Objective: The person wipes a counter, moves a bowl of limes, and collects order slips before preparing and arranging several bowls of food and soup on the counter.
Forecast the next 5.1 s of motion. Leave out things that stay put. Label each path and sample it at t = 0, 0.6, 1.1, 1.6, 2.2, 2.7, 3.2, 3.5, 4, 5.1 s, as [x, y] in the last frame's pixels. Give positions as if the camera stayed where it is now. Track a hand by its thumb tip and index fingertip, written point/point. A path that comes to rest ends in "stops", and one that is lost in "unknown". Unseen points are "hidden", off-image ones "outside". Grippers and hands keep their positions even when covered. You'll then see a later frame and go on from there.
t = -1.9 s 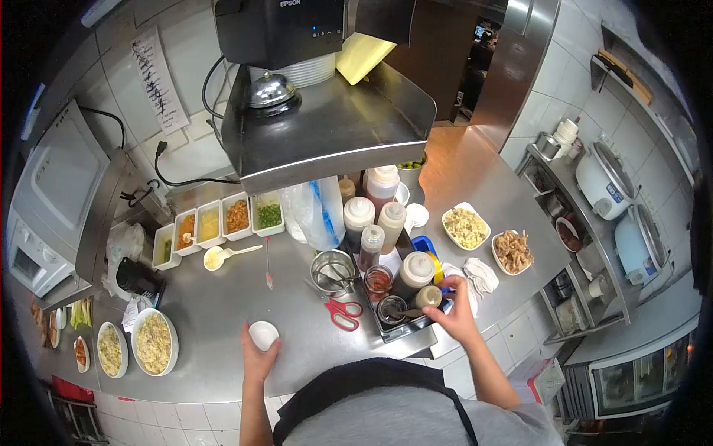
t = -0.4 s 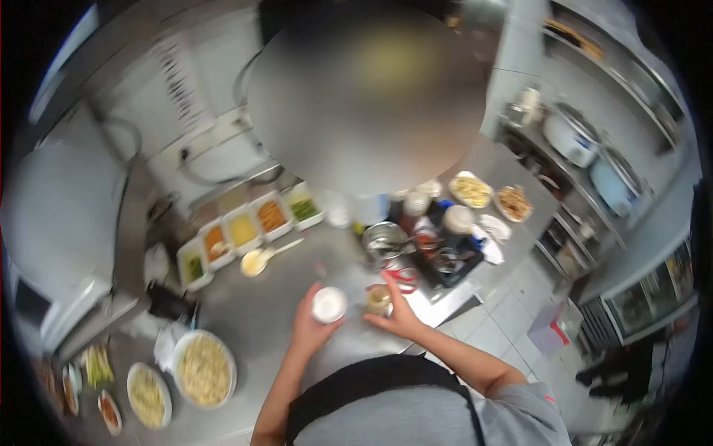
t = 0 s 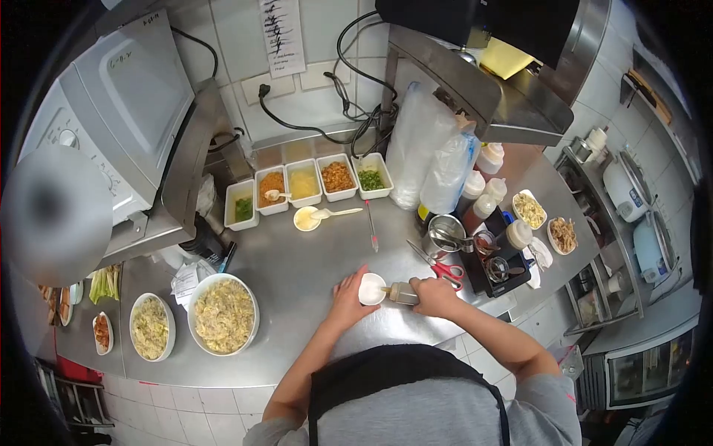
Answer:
small white sauce cup: [371, 289] [375, 292] [376, 293] [376, 292] [375, 292] [375, 292] [375, 292] [375, 292] [378, 293] [495, 276]
squeeze bottle with yellowish cap: [404, 293] [408, 287] [408, 285] [410, 286] [487, 285] [554, 256] [526, 257] stops
left hand: [377, 308]/[364, 266] [383, 312]/[371, 270] [383, 312]/[373, 271] [384, 312]/[373, 271] [374, 268]/[368, 241] [365, 178]/[361, 180] [368, 175]/[365, 176] [383, 238]/[383, 234] [378, 290]/[379, 286] [496, 270]/[495, 265]
right hand: [419, 308]/[417, 287] [426, 284]/[422, 275] [424, 282]/[416, 269] [424, 283]/[421, 277] [479, 303]/[478, 279] [543, 258]/[557, 249] [522, 265]/[528, 251] [550, 256]/[560, 240] [390, 307]/[387, 270] [509, 294]/[514, 236]

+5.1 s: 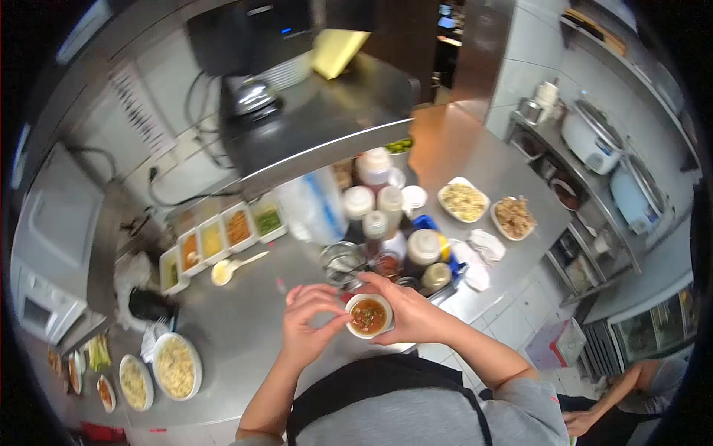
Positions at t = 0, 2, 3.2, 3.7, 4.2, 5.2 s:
small white sauce cup: [368, 316] [475, 173] stops
left hand: [347, 318]/[341, 314] [378, 287]/[377, 280] unknown
right hand: [377, 340]/[365, 274] [470, 207]/[465, 205] unknown

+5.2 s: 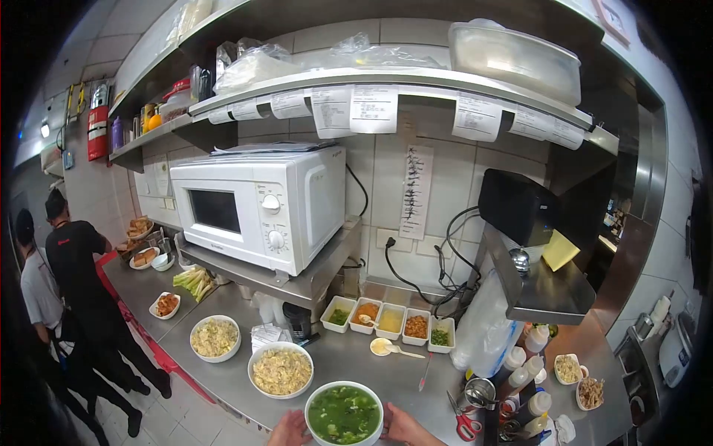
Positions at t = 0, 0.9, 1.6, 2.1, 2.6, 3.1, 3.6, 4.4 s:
white bowl of green soup with underplate: [344, 415] [363, 410] [396, 398] stops
left hand: [291, 413]/[307, 413] [326, 408]/[335, 405] [359, 394]/[365, 393] [362, 394]/[368, 392] [357, 390]/[363, 392] [334, 406]/[340, 411] outside outside
right hand: [386, 406]/[375, 408] [399, 402]/[391, 401] [431, 392]/[424, 389] [433, 396]/[426, 392] [438, 405]/[434, 399] [437, 442]/[440, 434] outside outside

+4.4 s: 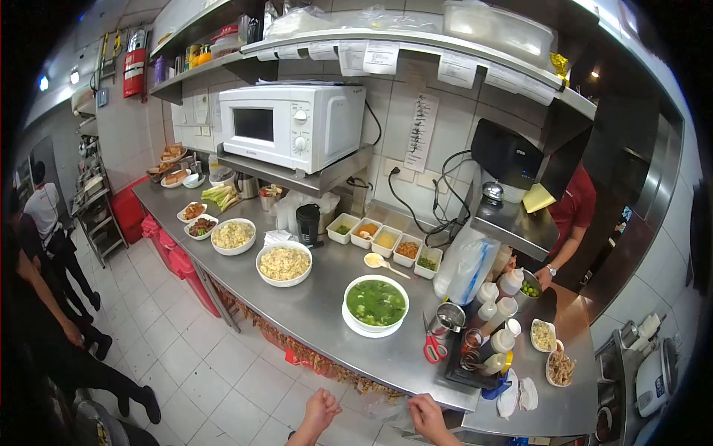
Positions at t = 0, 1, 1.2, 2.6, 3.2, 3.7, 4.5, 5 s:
small spoon: hidden hidden hidden [290, 376] hidden hidden [557, 323] [557, 323]
left hand: [323, 389]/[323, 401] [266, 343]/[268, 342] [266, 339]/[276, 340] [281, 380]/[286, 369] [353, 336]/[349, 333] unknown
right hand: [413, 407]/[411, 401] [391, 365]/[392, 360] [391, 365]/[393, 360] [386, 367]/[388, 363] [560, 338]/[560, 335] unknown

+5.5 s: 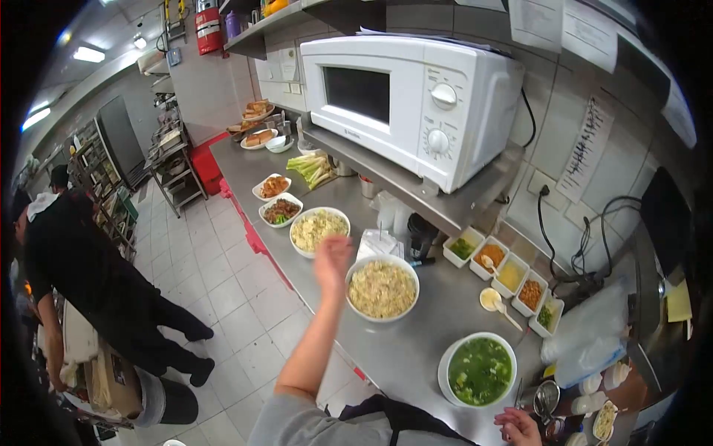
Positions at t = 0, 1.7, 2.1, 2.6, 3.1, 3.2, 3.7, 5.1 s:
white bowl of green soup with underplate: [480, 370] [480, 370] [480, 370] [480, 370] [481, 369] [481, 368] [492, 340] [491, 331]
white dish of roast chicken: [272, 187] hidden hidden hidden [312, 213] [341, 246] [432, 360] [444, 389]
left hand: [323, 246]/[339, 241] [275, 143]/[275, 143] unknown
right hand: [506, 426]/[505, 411] [417, 344]/[434, 335] unknown

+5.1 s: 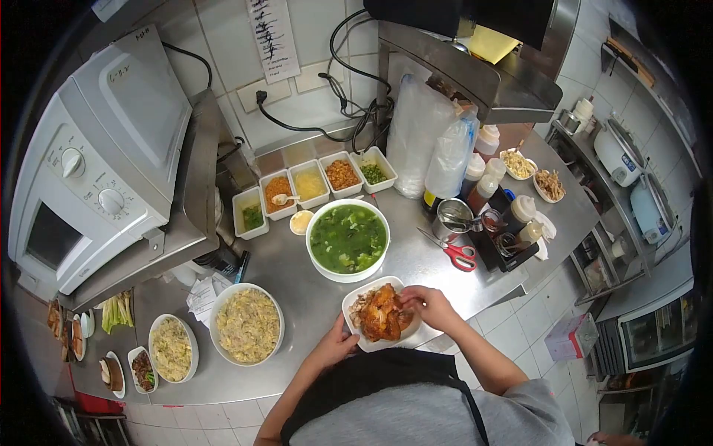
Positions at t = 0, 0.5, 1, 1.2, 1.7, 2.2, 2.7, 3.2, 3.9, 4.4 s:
slim clear squeeze bottle: [483, 191] [486, 190] [504, 187] [441, 266] [425, 295] [512, 188] [486, 187] [482, 195] stops
left hand: [357, 336]/[346, 306] [349, 316]/[349, 298] [345, 317]/[349, 305] [344, 317]/[348, 305] [341, 317]/[348, 308] [341, 315]/[341, 301] stops
right hand: [410, 304]/[401, 294] [483, 202]/[503, 187] [486, 197]/[503, 179] [452, 281]/[442, 254] [432, 306]/[418, 285] [501, 196]/[512, 175] [493, 176]/[502, 164] [483, 173]/[492, 159] [521, 220]/[525, 195] [513, 212]/[515, 190]

